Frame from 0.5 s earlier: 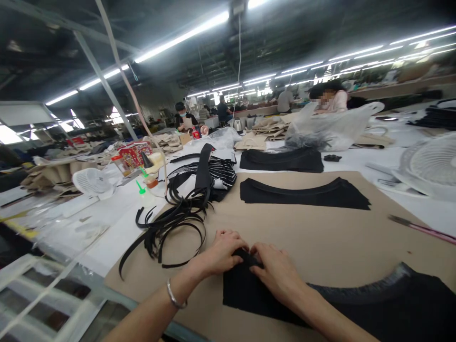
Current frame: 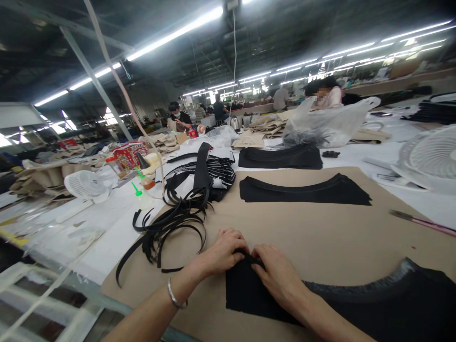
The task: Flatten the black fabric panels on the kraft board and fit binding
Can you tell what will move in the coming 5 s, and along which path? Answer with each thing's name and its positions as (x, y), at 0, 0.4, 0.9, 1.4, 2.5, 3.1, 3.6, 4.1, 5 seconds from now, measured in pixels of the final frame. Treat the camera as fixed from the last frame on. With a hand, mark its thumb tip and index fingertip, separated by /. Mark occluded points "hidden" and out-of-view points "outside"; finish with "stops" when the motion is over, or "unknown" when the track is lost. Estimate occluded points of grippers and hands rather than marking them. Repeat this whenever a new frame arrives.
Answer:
black curved fabric panel: (331, 310) (327, 306) (327, 306) (324, 305) (327, 307) (325, 304) (324, 304) (323, 302) (314, 292)
left hand: (243, 257)/(250, 257) (242, 254)/(250, 254) (237, 264)/(248, 260) (237, 267)/(247, 260) (240, 254)/(248, 254) (241, 250)/(249, 255) (240, 254)/(247, 255) (231, 248)/(245, 250) (234, 265)/(244, 256)
right hand: (257, 264)/(252, 262) (259, 264)/(249, 259) (256, 262)/(249, 259) (256, 263)/(248, 263) (254, 260)/(250, 255) (256, 261)/(248, 261) (260, 267)/(249, 264) (260, 265)/(249, 264) (259, 261)/(240, 254)

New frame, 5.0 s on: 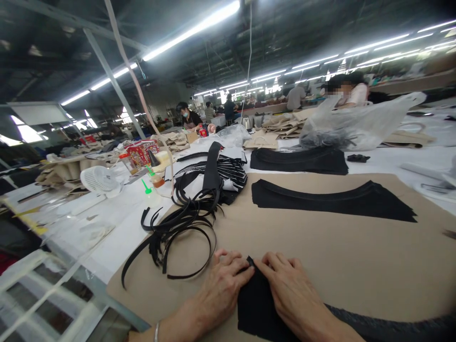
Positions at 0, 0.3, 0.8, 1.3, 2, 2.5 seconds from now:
black curved fabric panel: (349, 328) (349, 328) (350, 327) (362, 339) outside outside
left hand: (246, 279)/(258, 270) (245, 278)/(260, 268) (244, 278)/(258, 269) (239, 278)/(258, 272) (271, 279)/(280, 285) (271, 279)/(287, 291)
right hand: (275, 277)/(253, 266) (273, 281)/(255, 269) (276, 279)/(253, 269) (283, 275)/(257, 260) (290, 290)/(290, 289) (299, 298)/(294, 294)

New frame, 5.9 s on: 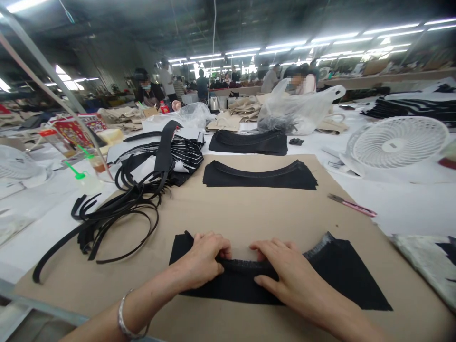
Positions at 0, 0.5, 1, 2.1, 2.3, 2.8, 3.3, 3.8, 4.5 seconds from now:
left hand: (217, 269)/(227, 265) (226, 266)/(234, 265) (226, 269)/(237, 269) (229, 285)/(241, 268) (217, 296)/(237, 272) (206, 269)/(222, 259) (201, 275)/(221, 264) (249, 277)/(262, 273) (254, 279)/(270, 280)
right hand: (262, 276)/(249, 252) (256, 272)/(252, 266) (256, 272)/(251, 267) (255, 275)/(248, 279) (256, 276)/(248, 281) (257, 274)/(240, 273) (259, 275)/(242, 273) (277, 279)/(272, 271) (284, 278)/(280, 279)

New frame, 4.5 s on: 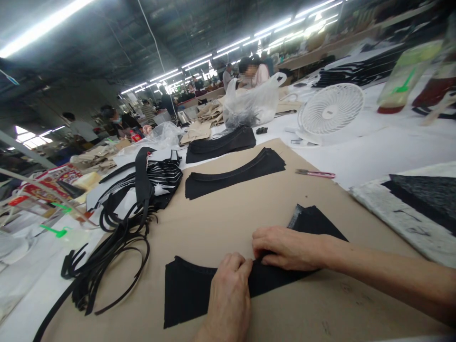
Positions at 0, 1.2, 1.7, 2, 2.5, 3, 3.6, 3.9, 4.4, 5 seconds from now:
black curved fabric panel: (256, 276) (260, 289) (259, 287) (253, 290) (253, 290) (253, 294) (255, 291) stops
left hand: (241, 273)/(256, 268) (249, 277)/(267, 269) (253, 299)/(268, 273) (262, 275)/(271, 265) (271, 276)/(289, 268) (279, 275)/(285, 257) (285, 284)/(297, 261) (291, 266)/(302, 257) (292, 266)/(312, 262) (297, 264)/(311, 253)
right hand: (267, 262)/(261, 264) (277, 269)/(271, 271) (281, 270)/(277, 275) (292, 267)/(281, 256) (297, 262)/(291, 268) (306, 264)/(293, 256) (311, 259)/(310, 266) (316, 259)/(300, 248) (318, 251)/(312, 252) (323, 247)/(317, 252)

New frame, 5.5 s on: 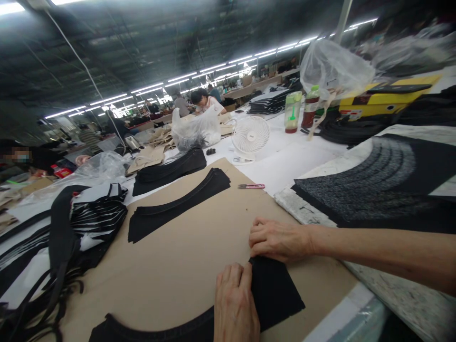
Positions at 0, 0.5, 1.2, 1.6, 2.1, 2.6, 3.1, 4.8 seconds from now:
black curved fabric panel: (198, 331) (202, 328) (205, 324) (208, 322) (207, 326) outside outside outside
left hand: (240, 286)/(254, 266) (245, 286)/(254, 259) (248, 284)/(256, 255) (251, 281)/(256, 255) (253, 277)/(255, 254) (235, 300)/(241, 271) outside/(190, 327) outside/(121, 325)
right hand: (261, 254)/(257, 262) (264, 250)/(259, 259) (271, 244)/(258, 253) (277, 252)/(254, 254) (279, 241)/(259, 243) (263, 258)/(243, 256) (248, 301)/(218, 301) unknown

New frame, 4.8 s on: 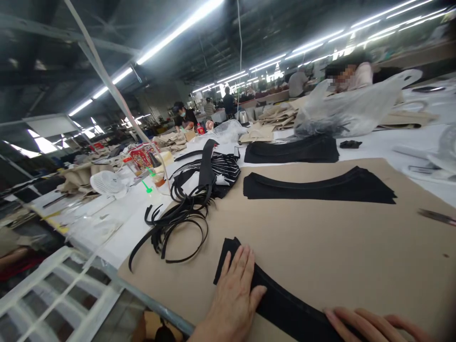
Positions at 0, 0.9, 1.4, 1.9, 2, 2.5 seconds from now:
black curved fabric panel: (310, 326) (291, 307) (260, 288) (247, 284) (247, 284) (250, 286)
left hand: (256, 286)/(254, 253) (243, 269)/(248, 249) (238, 268)/(239, 252) (238, 264)/(237, 250) stops

